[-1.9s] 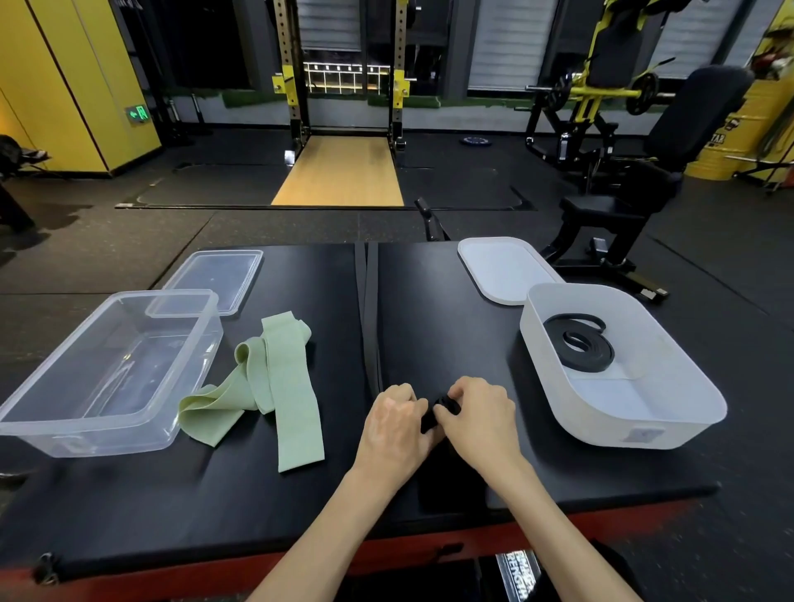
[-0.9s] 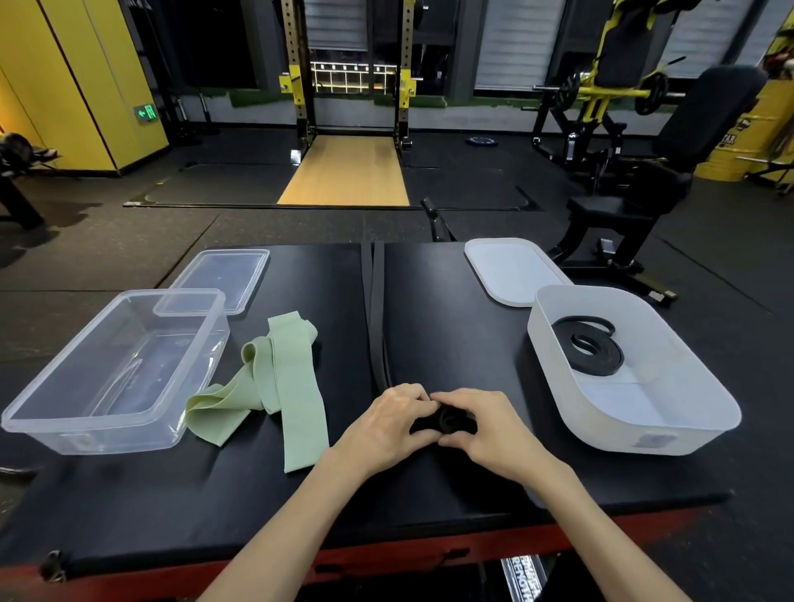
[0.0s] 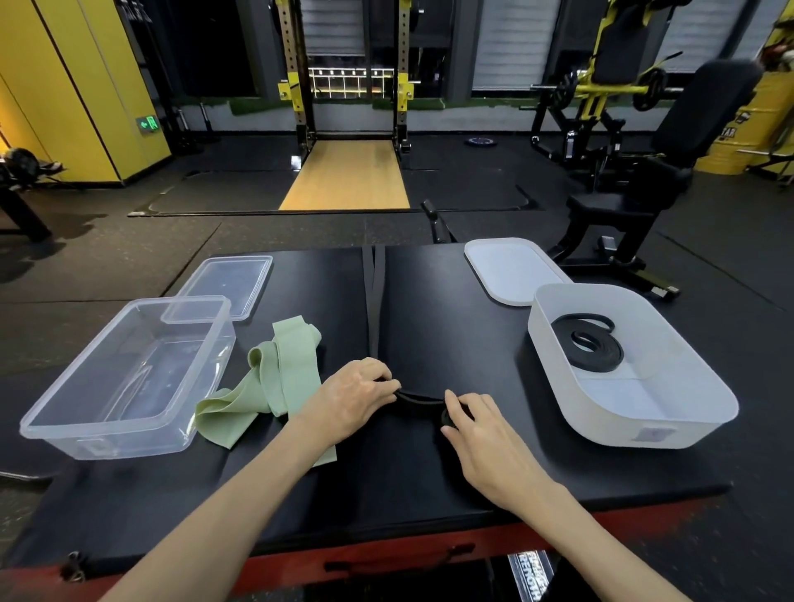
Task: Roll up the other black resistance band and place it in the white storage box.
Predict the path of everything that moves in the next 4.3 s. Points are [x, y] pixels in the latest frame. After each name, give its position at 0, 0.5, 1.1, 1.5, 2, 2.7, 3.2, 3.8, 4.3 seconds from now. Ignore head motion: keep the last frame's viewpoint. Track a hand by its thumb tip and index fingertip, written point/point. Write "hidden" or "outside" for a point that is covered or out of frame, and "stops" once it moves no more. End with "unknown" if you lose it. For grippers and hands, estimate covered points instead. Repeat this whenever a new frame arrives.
black resistance band: [437, 405] [450, 411] [454, 407] [457, 407] [448, 415] [447, 416] [446, 420] [453, 416] [481, 409]
left hand: [394, 393]/[391, 391] [396, 401]/[382, 409] [432, 429]/[408, 445] [440, 424]/[412, 446] [468, 442]/[425, 441] [453, 432]/[419, 418] [456, 436]/[431, 412] [399, 395]/[389, 386] [409, 414]/[400, 416]
right hand: [443, 427]/[447, 391] [441, 418]/[453, 410] [443, 403]/[453, 411] [437, 403]/[454, 395] [466, 396]/[463, 414] [467, 435]/[463, 432] [459, 446]/[450, 396] [437, 434]/[442, 414] [468, 422]/[479, 404]

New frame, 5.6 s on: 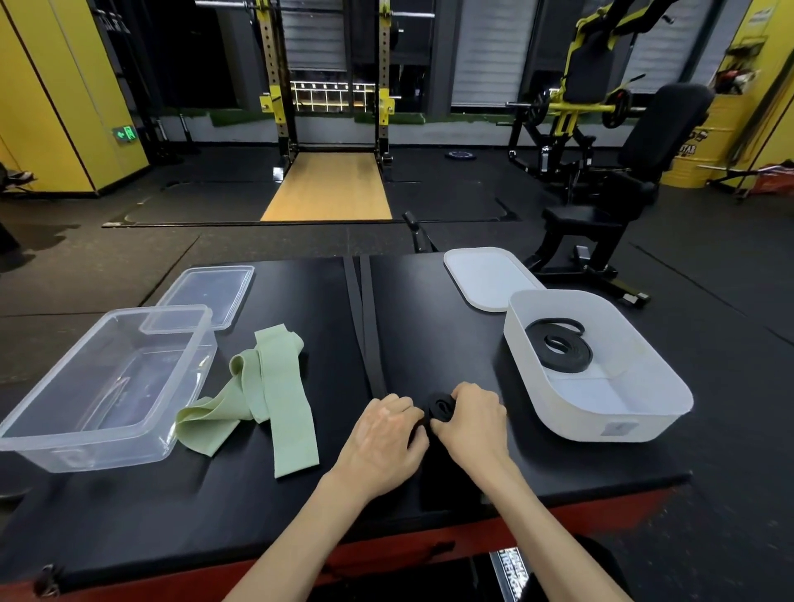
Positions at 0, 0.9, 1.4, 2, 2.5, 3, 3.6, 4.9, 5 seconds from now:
black resistance band: [440, 406] [431, 420] [430, 423] [428, 426] [426, 425] [417, 420] [419, 426] [405, 418] [408, 413]
left hand: [424, 422]/[418, 428] [448, 444]/[411, 423] [433, 442]/[414, 408] [377, 407]/[373, 399] [376, 409]/[371, 398] [389, 428]/[379, 411] [397, 446]/[402, 419] [410, 436]/[409, 412] [409, 436]/[407, 413]
right hand: [435, 415]/[457, 414] [463, 446]/[448, 442] [433, 453]/[422, 398] [427, 448]/[430, 422] [415, 446]/[424, 418] [401, 432]/[423, 414] [407, 439]/[422, 397] [420, 378]/[421, 387] [416, 380]/[414, 393]

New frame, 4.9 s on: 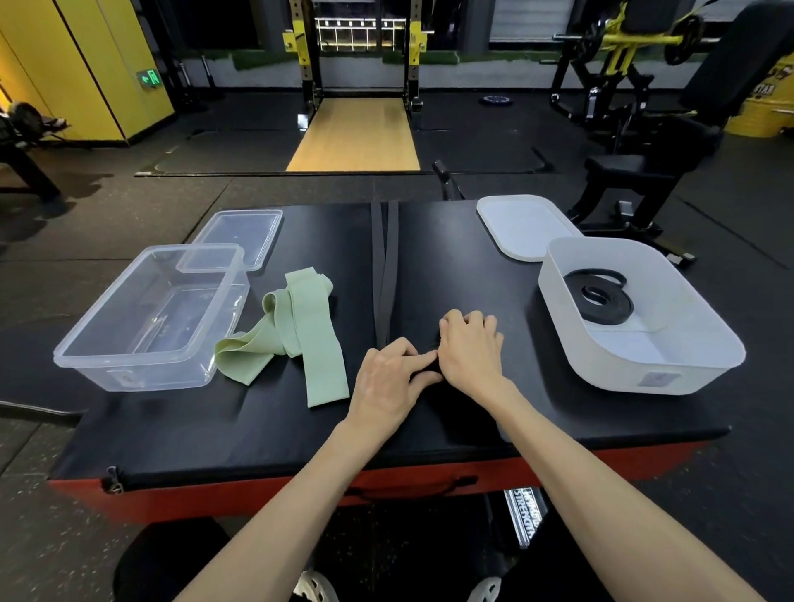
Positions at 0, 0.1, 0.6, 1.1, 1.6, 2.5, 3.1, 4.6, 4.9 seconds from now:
black resistance band: [433, 360] [436, 356] [449, 363] [438, 360] [448, 356] [454, 353] stops
left hand: [438, 377]/[437, 354] [437, 377]/[435, 355] [437, 374]/[434, 358] [416, 365]/[407, 369] [444, 359]/[433, 363] [464, 372]/[438, 354] [459, 375]/[446, 353] [450, 346]/[441, 337] [451, 348]/[439, 333]
right hand: [450, 322]/[449, 332] [445, 324]/[443, 338] [442, 374]/[438, 333] [442, 374]/[444, 337] [448, 368]/[461, 357] [474, 383]/[466, 353] [465, 383]/[447, 332] [437, 371]/[462, 338] [439, 372]/[454, 345]

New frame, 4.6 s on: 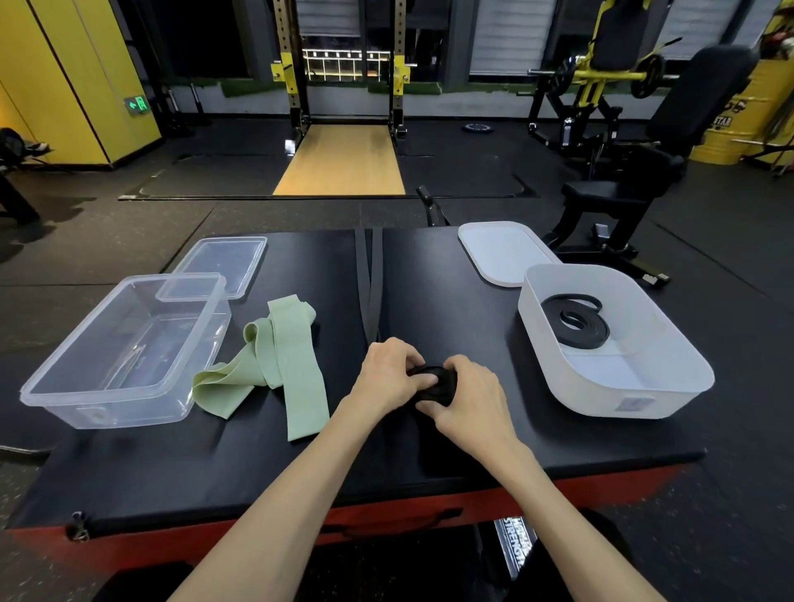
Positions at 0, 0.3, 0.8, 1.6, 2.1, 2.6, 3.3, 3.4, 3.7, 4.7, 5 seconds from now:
left hand: [432, 374]/[424, 365] [434, 376]/[421, 361] [428, 375]/[422, 354] [425, 388]/[399, 372] [424, 389]/[404, 378] [380, 374]/[372, 380] [411, 385]/[398, 377] [411, 388]/[397, 382] [401, 397]/[389, 394] [405, 389]/[392, 404] [404, 393]/[395, 400]
right hand: [419, 399]/[444, 366] [421, 401]/[436, 373] [422, 397]/[433, 356] [424, 394]/[435, 356] [416, 398]/[432, 365] [412, 397]/[429, 356] [418, 391]/[439, 365] [418, 391]/[439, 362] [414, 387]/[445, 363] [443, 413]/[414, 356] [426, 419]/[436, 381]

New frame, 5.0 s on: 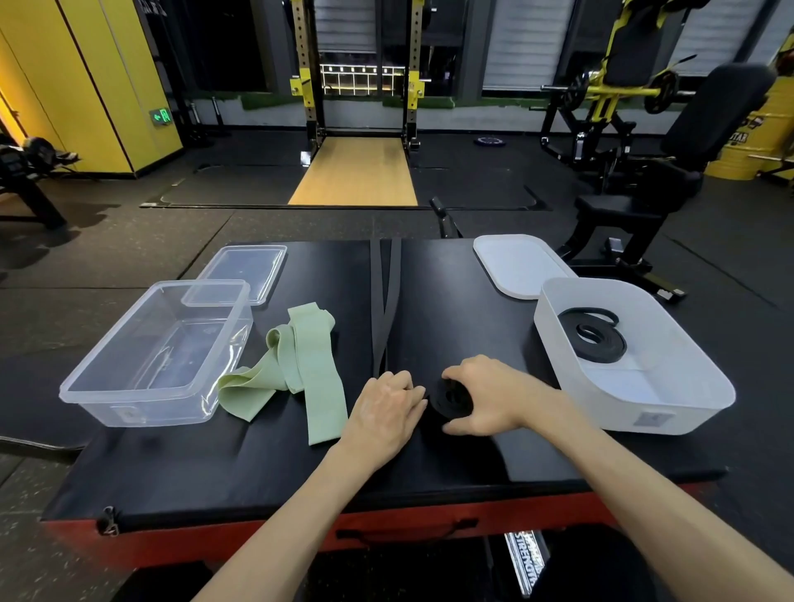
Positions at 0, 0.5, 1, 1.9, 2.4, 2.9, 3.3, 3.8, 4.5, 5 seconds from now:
black resistance band: [449, 397] [445, 390] [447, 387] [449, 391] [445, 390] [446, 384] [448, 381] [448, 385] stops
left hand: [422, 401]/[412, 408] [403, 391]/[388, 391] [426, 401]/[406, 414] [419, 399]/[411, 392] [423, 386]/[411, 392] [381, 406]/[378, 398] [419, 403]/[398, 416] [420, 403]/[413, 408] [418, 396]/[407, 404] [425, 392]/[419, 388]
right hand: [443, 428]/[453, 390] [430, 404]/[460, 383] [427, 401]/[463, 374] [449, 419]/[427, 368] [428, 409]/[452, 384] [427, 399]/[459, 376] [432, 390]/[469, 374] [427, 404]/[440, 359] [456, 417]/[457, 375] [446, 409]/[473, 385]

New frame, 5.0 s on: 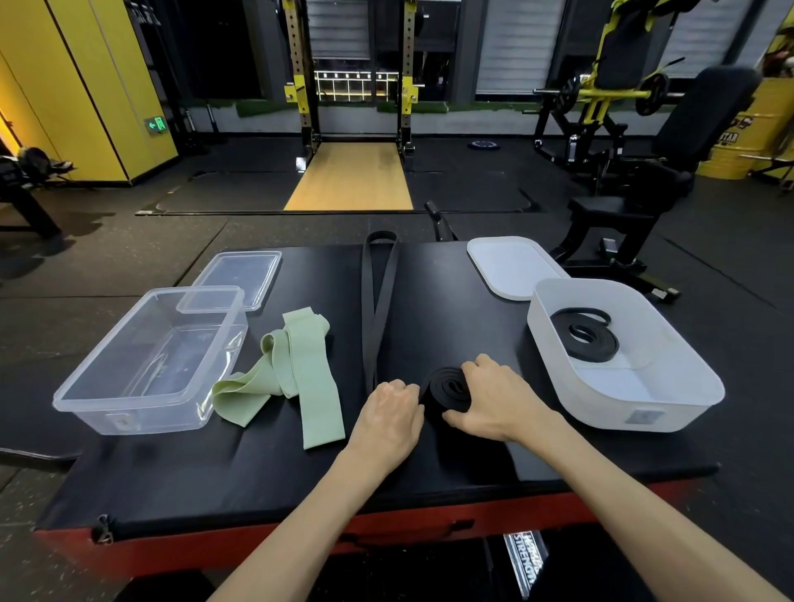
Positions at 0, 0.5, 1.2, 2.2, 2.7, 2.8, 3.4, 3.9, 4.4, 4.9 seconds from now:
left hand: [419, 394]/[413, 390] [389, 420]/[382, 422] [419, 403]/[410, 410] [418, 396]/[407, 404] [396, 413]/[391, 412] [394, 417]/[388, 416] [408, 401]/[397, 420] [405, 400]/[393, 419] [400, 415]/[389, 421] [410, 399]/[405, 388]
right hand: [441, 411]/[468, 387] [430, 401]/[465, 378] [454, 428]/[447, 364] [439, 421]/[451, 380] [426, 408]/[458, 370] [420, 402]/[464, 383] [422, 424]/[441, 348] [460, 424]/[422, 368] [438, 418]/[459, 385] [435, 410]/[469, 379]

